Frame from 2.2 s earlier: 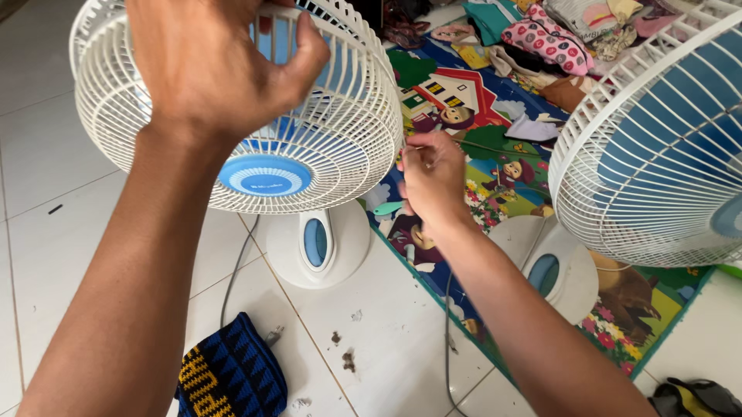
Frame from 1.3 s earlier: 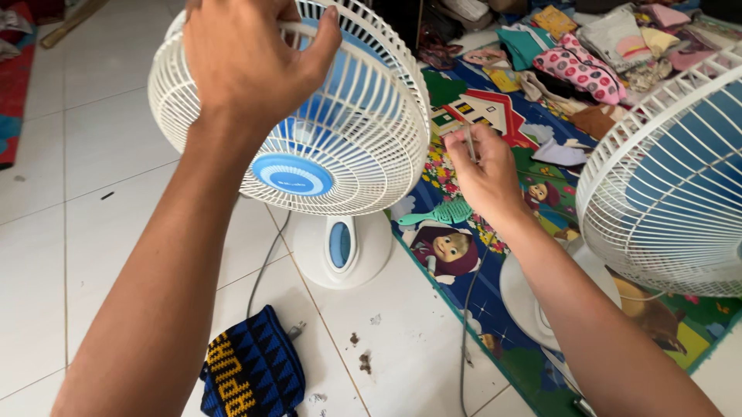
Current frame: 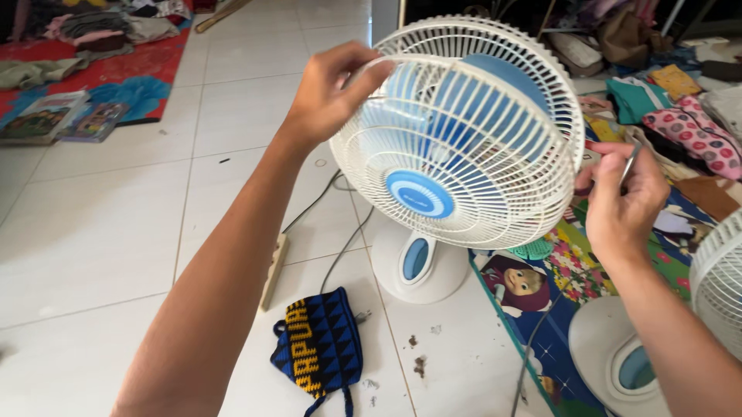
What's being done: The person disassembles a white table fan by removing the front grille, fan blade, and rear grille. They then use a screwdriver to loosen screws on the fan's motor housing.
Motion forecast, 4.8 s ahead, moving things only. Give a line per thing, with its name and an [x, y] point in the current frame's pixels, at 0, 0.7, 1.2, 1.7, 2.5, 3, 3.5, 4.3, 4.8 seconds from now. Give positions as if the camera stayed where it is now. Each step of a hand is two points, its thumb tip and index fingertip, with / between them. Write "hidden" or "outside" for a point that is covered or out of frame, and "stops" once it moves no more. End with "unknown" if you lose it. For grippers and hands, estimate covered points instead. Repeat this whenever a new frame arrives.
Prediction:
white front fan grille with blue center badge: [450, 156] [461, 173] [463, 173] [476, 160] [491, 145] [488, 157] [499, 161] [482, 175] [448, 217]
black-handled screwdriver: [628, 168] [595, 208] hidden hidden hidden hidden hidden hidden hidden
left hand: [389, 73]/[385, 69] [342, 108]/[351, 131] [336, 120]/[347, 140] [345, 126]/[355, 153] [344, 122]/[357, 156] [341, 134]/[352, 163] [351, 133]/[357, 166] [339, 170]/[364, 189] [345, 198]/[354, 244]
right hand: [594, 153]/[596, 156] [562, 210]/[568, 196] [580, 181]/[590, 193] [629, 127]/[599, 175] [610, 123]/[583, 153] [617, 123]/[592, 157] [613, 123]/[593, 161] [612, 136]/[604, 179] [561, 174]/[548, 205]

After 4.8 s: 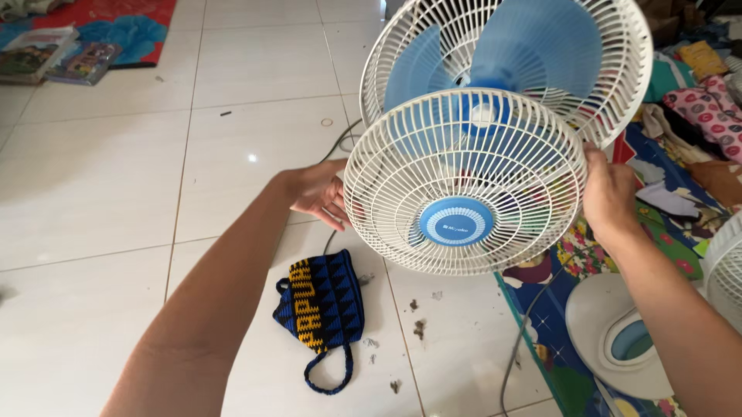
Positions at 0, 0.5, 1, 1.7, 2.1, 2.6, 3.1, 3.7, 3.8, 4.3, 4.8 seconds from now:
white front fan grille with blue center badge: [464, 185] [492, 245] [539, 248] [531, 239] [540, 240] [528, 247] stops
black-handled screwdriver: hidden hidden hidden hidden hidden [610, 381] [578, 313] [522, 177] [507, 172] [519, 144] [510, 256]
left hand: [360, 158]/[365, 208] [422, 238]/[414, 237] [456, 241]/[451, 240] [473, 268]/[464, 264] [496, 267]/[505, 263] [568, 349]/[576, 348] [535, 305]/[543, 298] [466, 177]/[467, 171] [464, 176]/[463, 167] [449, 135]/[451, 88] [449, 138]/[457, 78]
right hand: [591, 145]/[571, 178] [571, 189]/[581, 213] [551, 306]/[574, 291] [556, 307]/[562, 307] [561, 313]/[564, 301] [593, 386]/[597, 383] [548, 312]/[549, 317] [483, 185]/[491, 176] [478, 183]/[485, 176] [485, 144]/[495, 157] [484, 257]/[495, 262]

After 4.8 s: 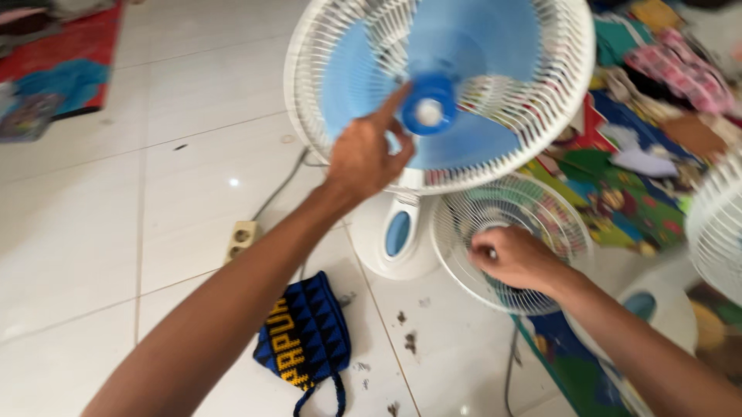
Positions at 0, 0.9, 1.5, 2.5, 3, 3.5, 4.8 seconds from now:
blue three-blade fan propeller: [430, 101] [430, 101] [430, 101] [433, 84] stops
small white blade cap nut: [429, 112] [429, 112] [429, 112] [432, 98] stops
black-handled screwdriver: [489, 253] [577, 349] [527, 345] stops
left hand: [406, 138]/[404, 73] [535, 357]/[547, 331] [463, 197]/[444, 199] [420, 143]/[403, 73] [401, 136]/[408, 59] [396, 127]/[410, 55] [403, 122]/[410, 55]
right hand: [467, 253]/[480, 256] [563, 318]/[568, 323] [473, 175]/[484, 192] [422, 96]/[438, 123] [417, 96]/[435, 127] [415, 100]/[437, 126] [414, 105]/[439, 118]

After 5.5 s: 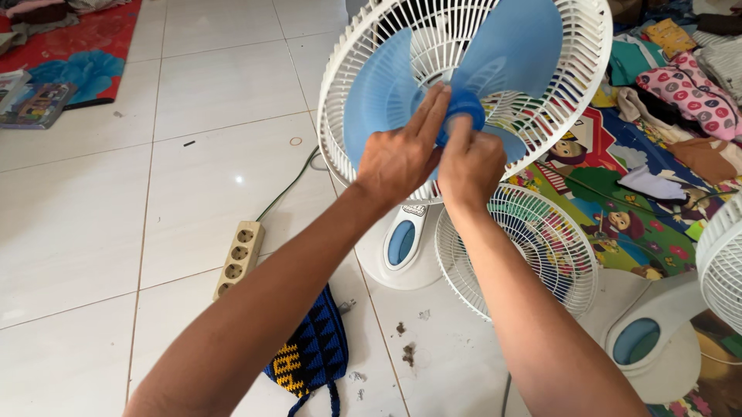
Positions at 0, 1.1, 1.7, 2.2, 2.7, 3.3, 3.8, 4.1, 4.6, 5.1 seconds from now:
blue three-blade fan propeller: [459, 108] [449, 114] [448, 114] [449, 115] [448, 117] [451, 112] [464, 125] [467, 128] [473, 133] [473, 133]
left hand: [437, 148]/[441, 87] [417, 145]/[433, 85] [416, 144]/[432, 85] [418, 143]/[433, 84] [417, 142]/[432, 84] [412, 143]/[432, 83] [428, 129]/[430, 116] unknown
right hand: [463, 110]/[455, 142] [442, 167]/[460, 139] [441, 172]/[457, 179] [444, 171]/[459, 182] [438, 179]/[455, 198] [437, 190]/[449, 179] [405, 388]/[394, 348] outside outside [353, 284]/[359, 282]

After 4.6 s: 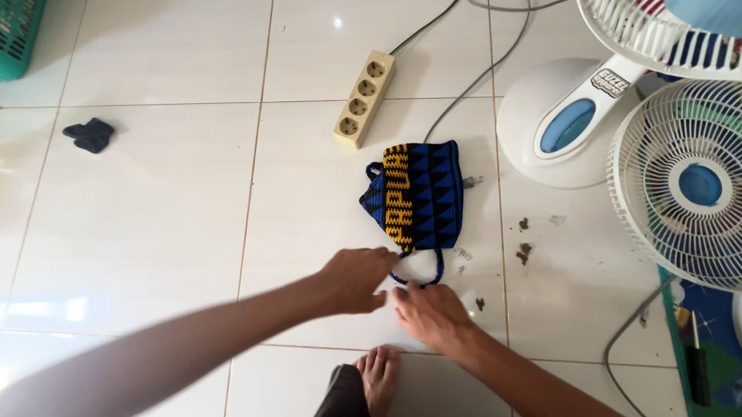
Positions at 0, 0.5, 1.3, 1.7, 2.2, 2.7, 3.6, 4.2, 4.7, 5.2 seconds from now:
blue three-blade fan propeller: [710, 14] [710, 14] [710, 14] [710, 14] outside outside outside outside outside outside
left hand: [385, 297]/[396, 262] [451, 199]/[467, 154] unknown
right hand: [400, 314]/[408, 302] [520, 142]/[524, 142] unknown

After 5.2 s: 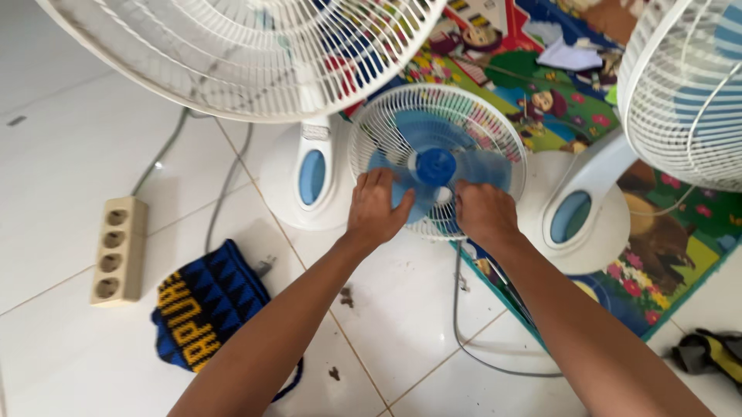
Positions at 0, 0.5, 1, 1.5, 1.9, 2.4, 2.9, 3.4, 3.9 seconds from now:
white front fan grille with blue center badge: [437, 161] [437, 161] [433, 178] [457, 172] stops
blue, black and yellow knitted bag: [209, 310] [209, 310] [209, 310] [209, 310] [115, 347] outside stops
white table fan body with rear grille: [313, 110] [313, 110] [312, 119] [290, 142] [283, 139] stops
white grille lock ring: outside outside outside outside outside outside outside outside [283, 4]
left hand: [412, 194]/[401, 183] [356, 244]/[342, 230] [347, 188]/[304, 165] [331, 217]/[290, 195] [210, 348]/[216, 283] [281, 151]/[267, 139] [243, 22]/outside [279, 13]/outside [301, 42]/outside
right hand: [457, 199]/[461, 197] [377, 254]/[392, 231] [435, 241]/[424, 229] [401, 263]/[407, 232] [323, 300]/[335, 267] [306, 129]/[321, 126] [297, 75]/[309, 5] [295, 85]/outside [291, 82]/outside

